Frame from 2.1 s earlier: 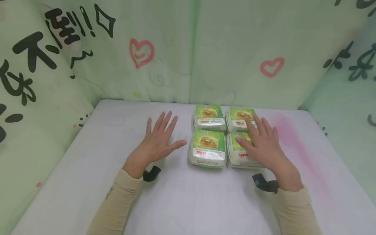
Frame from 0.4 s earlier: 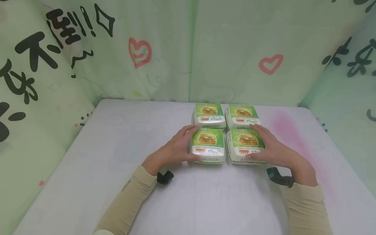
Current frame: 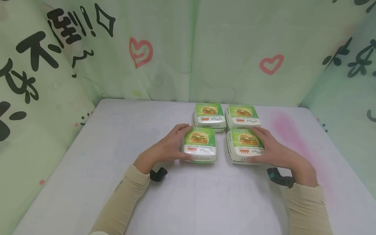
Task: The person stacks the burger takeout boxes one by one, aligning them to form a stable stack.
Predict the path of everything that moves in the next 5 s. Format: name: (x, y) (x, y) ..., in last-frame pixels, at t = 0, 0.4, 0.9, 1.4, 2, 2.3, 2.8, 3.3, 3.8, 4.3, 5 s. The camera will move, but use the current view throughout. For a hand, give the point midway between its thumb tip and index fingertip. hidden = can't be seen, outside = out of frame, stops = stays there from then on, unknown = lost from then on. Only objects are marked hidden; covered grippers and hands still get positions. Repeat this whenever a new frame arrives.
green and white burger box: (199, 144) (195, 145) (193, 146) (192, 146) (194, 146) (193, 146) (194, 150) stops
green and white burger box: (246, 146) (246, 145) (245, 145) (243, 144) (241, 140) (239, 136) (228, 130) (224, 132) (219, 132) (214, 132) (206, 133)
right hand: (251, 142) (251, 143) (251, 144) (249, 142) (248, 138) (245, 133) (234, 129) (231, 130) (225, 131) (221, 132) (214, 133)

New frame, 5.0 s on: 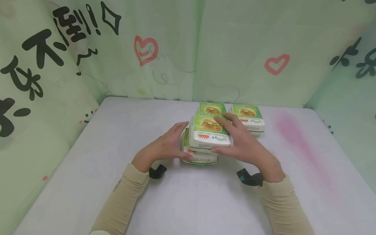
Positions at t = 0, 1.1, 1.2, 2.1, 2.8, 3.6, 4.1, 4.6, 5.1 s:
green and white burger box: (210, 133) (203, 135) stops
right hand: (218, 133) (210, 136) (210, 136) (238, 122) (242, 121) (245, 116) (248, 118) (249, 120) (251, 119)

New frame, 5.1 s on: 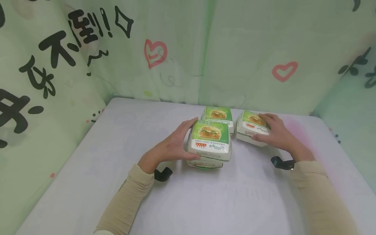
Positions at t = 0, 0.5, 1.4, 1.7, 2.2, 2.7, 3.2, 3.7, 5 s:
green and white burger box: (254, 127) (254, 124) (251, 118) (252, 116) (250, 113) (236, 116) (225, 118) (215, 121) (212, 123)
right hand: (258, 125) (259, 121) (256, 117) (257, 115) (255, 113) (242, 116) (231, 118) (223, 122) (217, 124)

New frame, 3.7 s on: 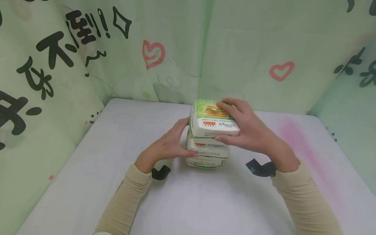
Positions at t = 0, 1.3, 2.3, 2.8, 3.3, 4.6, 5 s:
left hand: (202, 135) (200, 123) (201, 123) (201, 123) (200, 123) (203, 122) (203, 122)
right hand: (222, 121) (216, 124) (236, 106) (241, 106) (238, 111) (227, 118) (225, 119)

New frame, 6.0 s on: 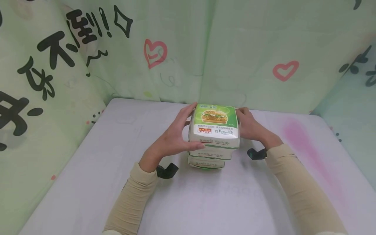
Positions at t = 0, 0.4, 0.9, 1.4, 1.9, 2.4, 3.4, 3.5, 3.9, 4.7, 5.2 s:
green and white burger box: hidden hidden hidden (239, 121) (242, 117) (246, 111) (256, 95) (256, 93) (255, 89) (251, 88) (247, 90)
right hand: (231, 120) (231, 121) (233, 122) (240, 119) (245, 116) (251, 111) (265, 93) (265, 91) (265, 88) (261, 88) (256, 89)

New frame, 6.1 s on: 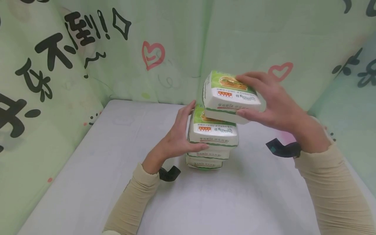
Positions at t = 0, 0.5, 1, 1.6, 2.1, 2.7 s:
green and white burger box: (232, 97) (224, 102) (222, 106) (221, 106) stops
right hand: (241, 96) (235, 101) stops

